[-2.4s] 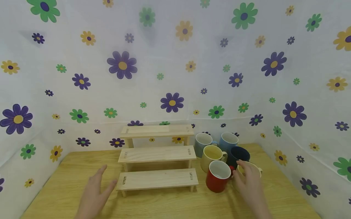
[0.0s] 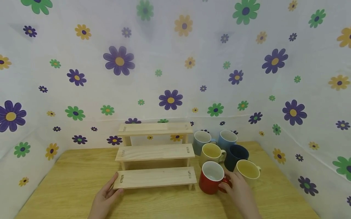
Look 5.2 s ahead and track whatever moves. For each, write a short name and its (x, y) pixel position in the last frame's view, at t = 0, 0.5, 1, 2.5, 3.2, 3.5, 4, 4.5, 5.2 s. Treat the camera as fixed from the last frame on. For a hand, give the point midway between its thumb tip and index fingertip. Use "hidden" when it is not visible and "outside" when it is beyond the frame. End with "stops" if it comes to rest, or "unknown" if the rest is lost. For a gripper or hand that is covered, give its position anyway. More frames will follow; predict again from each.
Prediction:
red mug with white interior: (211, 178) (211, 178) (211, 178) (210, 180) (205, 172) (196, 165) (181, 152) (168, 138) (145, 122)
right hand: (221, 176) (221, 179) (223, 179) (222, 176) (221, 167) (211, 158) (194, 143) (180, 129) (156, 114)

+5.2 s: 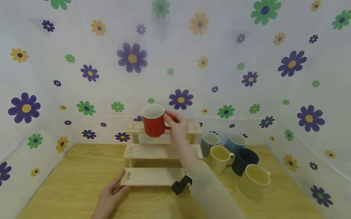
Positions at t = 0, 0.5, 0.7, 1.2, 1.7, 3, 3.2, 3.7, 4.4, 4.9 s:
red mug with white interior: (154, 120) (144, 116) (142, 116) stops
right hand: (166, 113) (156, 109) (154, 109) (152, 108) (152, 110) (190, 155) (197, 160) (216, 172) (246, 178) (268, 176)

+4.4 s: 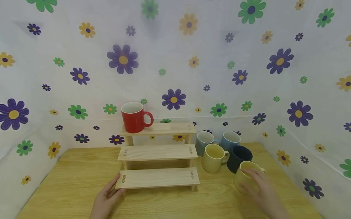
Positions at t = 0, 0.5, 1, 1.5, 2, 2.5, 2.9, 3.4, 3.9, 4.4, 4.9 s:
pale yellow mug: (248, 176) (248, 176) (248, 176) (248, 176) (247, 178) (245, 178) (245, 179) (243, 179) (242, 179) (235, 173) (221, 162)
right hand: (240, 175) (261, 172) (268, 164) (260, 162) (260, 166) (258, 171) (256, 174) (255, 175) (255, 176) (249, 168) (233, 157)

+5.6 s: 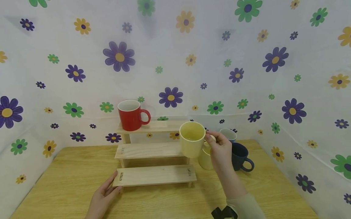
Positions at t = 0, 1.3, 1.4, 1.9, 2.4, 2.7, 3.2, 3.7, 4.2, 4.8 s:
pale yellow mug: (192, 139) (176, 114) stops
right hand: (206, 132) (188, 107) (188, 107) (188, 108) (187, 110) (191, 115) (204, 128) (221, 141) (222, 147) (221, 148)

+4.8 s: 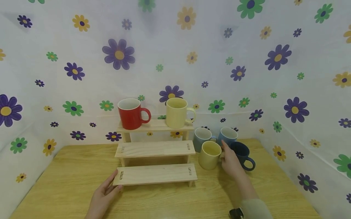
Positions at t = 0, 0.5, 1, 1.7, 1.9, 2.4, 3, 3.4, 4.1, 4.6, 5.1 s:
pale yellow mug: (210, 155) (211, 160) (212, 160) (214, 161) (214, 161) (214, 161) (213, 159) (215, 161) (220, 165) hidden hidden
right hand: (222, 147) (221, 153) (220, 155) (219, 154) (219, 155) (217, 155) (217, 156) (219, 157) (221, 155) (225, 150) (221, 146)

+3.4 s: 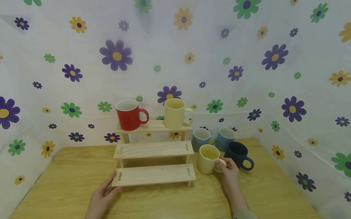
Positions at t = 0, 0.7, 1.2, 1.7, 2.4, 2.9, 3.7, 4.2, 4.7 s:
pale yellow mug: (208, 159) (209, 159) (211, 154) (204, 151) (173, 145) (147, 142) (126, 142) stops
right hand: (217, 157) (219, 155) (223, 150) (219, 146) (187, 139) (161, 133) (141, 131) stops

